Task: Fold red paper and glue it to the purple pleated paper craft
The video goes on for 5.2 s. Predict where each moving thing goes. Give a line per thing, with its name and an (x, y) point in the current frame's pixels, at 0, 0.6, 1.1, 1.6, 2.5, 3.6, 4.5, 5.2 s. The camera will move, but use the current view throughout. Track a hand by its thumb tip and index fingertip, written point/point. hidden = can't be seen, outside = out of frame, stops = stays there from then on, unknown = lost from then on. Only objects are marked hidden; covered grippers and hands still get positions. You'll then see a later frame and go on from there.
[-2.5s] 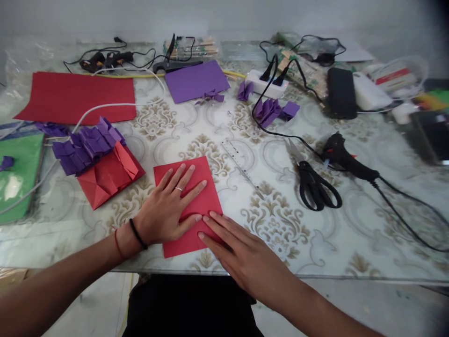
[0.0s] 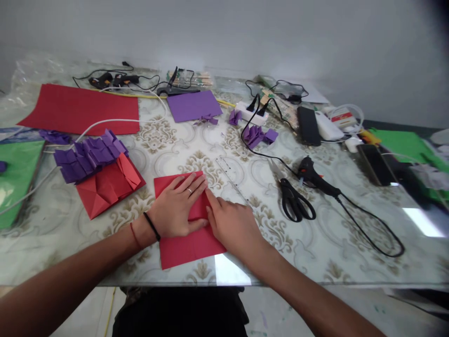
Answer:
folded red paper sheet: (187, 218) (186, 217) (185, 217) (184, 220) (184, 220) (185, 220) (185, 219) (184, 244)
left hand: (207, 221)/(207, 184) (208, 223)/(207, 183) (210, 224)/(207, 182) (208, 225)/(212, 198) (211, 239)/(211, 200) (213, 238)/(202, 193) (205, 225)/(208, 194) (189, 327)/(197, 258)
right hand: (211, 208)/(207, 189) (215, 219)/(210, 201) (242, 266)/(220, 241) (241, 277)/(223, 250) (229, 243)/(216, 219) (207, 188)/(202, 171) (255, 291)/(226, 260) (216, 296)/(203, 290)

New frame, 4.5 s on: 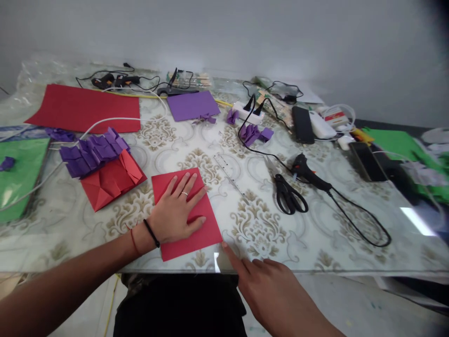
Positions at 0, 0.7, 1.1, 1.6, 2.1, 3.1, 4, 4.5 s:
folded red paper sheet: (184, 213) (184, 234) (206, 226) (186, 221) (173, 194) (206, 210) (209, 203) (198, 200)
left hand: (204, 218)/(207, 189) (188, 308)/(196, 247) (186, 246)/(207, 240) (176, 212)/(183, 210) (125, 177)/(131, 178) (123, 187)/(131, 187) unknown
right hand: (250, 278)/(224, 250) (213, 280)/(201, 275) (231, 231)/(233, 245) (207, 209)/(206, 223) (276, 173)/(272, 169) (226, 192)/(225, 200) (239, 189)/(237, 201) (217, 190)/(212, 198)

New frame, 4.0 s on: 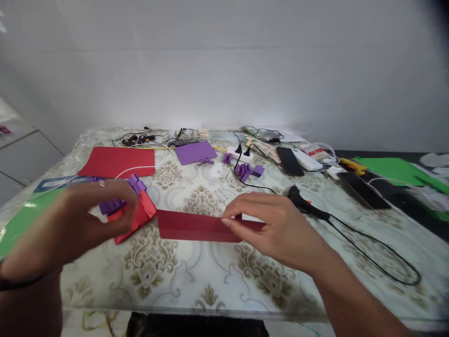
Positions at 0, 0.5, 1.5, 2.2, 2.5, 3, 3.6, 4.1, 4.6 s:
folded red paper sheet: (207, 227) (200, 226) (205, 250) (203, 250) (201, 261) (201, 258) (199, 284) (205, 248) (198, 244)
right hand: (226, 216)/(226, 225) (213, 218)/(209, 223) (225, 204)/(216, 208) (211, 226)/(206, 226) (212, 246)/(204, 244) (214, 283)/(202, 264) (217, 286)/(210, 291) (205, 246)/(200, 251) (236, 241)/(229, 247)

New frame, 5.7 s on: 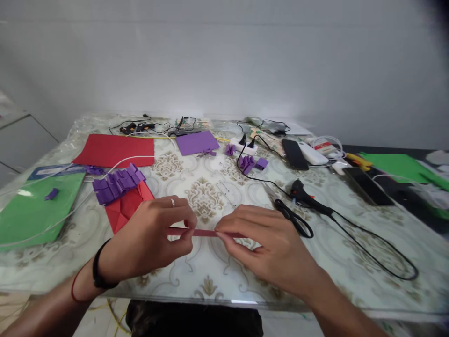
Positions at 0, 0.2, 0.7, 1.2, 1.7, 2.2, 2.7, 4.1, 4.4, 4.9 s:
folded red paper sheet: (206, 233) (206, 232) (223, 210) (199, 244) (202, 255) (198, 248) (187, 241) (223, 243) (198, 230) (198, 223)
left hand: (183, 227)/(192, 233) (171, 225)/(179, 232) (169, 219)/(167, 204) (194, 236)/(194, 245) (199, 244)/(190, 252) (195, 239)/(190, 246) (182, 232)/(172, 245) (203, 255)/(213, 240) (201, 235)/(200, 260) (206, 229)/(209, 234)
right hand: (220, 227)/(217, 236) (236, 226)/(232, 234) (250, 216)/(249, 222) (213, 240)/(211, 240) (215, 233)/(213, 233) (209, 240)/(205, 246) (225, 227)/(219, 226) (264, 254)/(261, 256) (232, 243)/(228, 225) (196, 233)/(199, 197)

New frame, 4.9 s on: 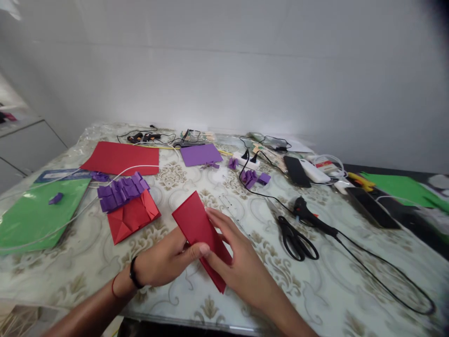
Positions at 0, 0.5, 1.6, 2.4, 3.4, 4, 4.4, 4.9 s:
folded red paper sheet: (202, 238) (207, 225) (202, 231) (202, 228) (206, 222) (210, 242) (196, 232) (202, 233)
left hand: (212, 245)/(213, 250) (201, 219)/(206, 219) (198, 222)/(200, 206) (181, 199)/(197, 200) (185, 207)/(199, 214) (208, 219)/(206, 227) (174, 200)/(168, 201) (170, 212)/(172, 210)
right hand: (201, 248)/(204, 210) (217, 218)/(205, 211) (206, 226)/(205, 207) (222, 219)/(219, 218) (213, 231)/(201, 210) (212, 226)/(215, 231) (228, 237)/(229, 242) (223, 231)/(223, 235)

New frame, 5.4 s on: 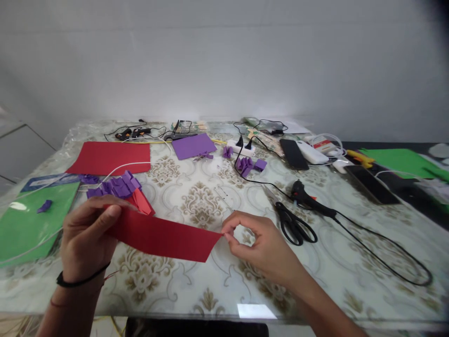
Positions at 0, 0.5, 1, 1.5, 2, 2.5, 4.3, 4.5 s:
folded red paper sheet: (165, 238) (190, 235) (197, 245) (223, 248) (187, 223) (196, 217) (192, 238) (185, 238)
left hand: (117, 204)/(114, 205) (150, 221)/(154, 224) (188, 242)/(186, 254) (139, 230)/(143, 233) (188, 248)/(192, 215) (195, 259)/(191, 214) unknown
right hand: (228, 235)/(225, 239) (215, 231)/(214, 238) (205, 245)/(208, 255) (252, 238)/(250, 246) (199, 229)/(201, 221) (185, 255)/(188, 218) (215, 232)/(210, 222) (222, 235)/(226, 249)

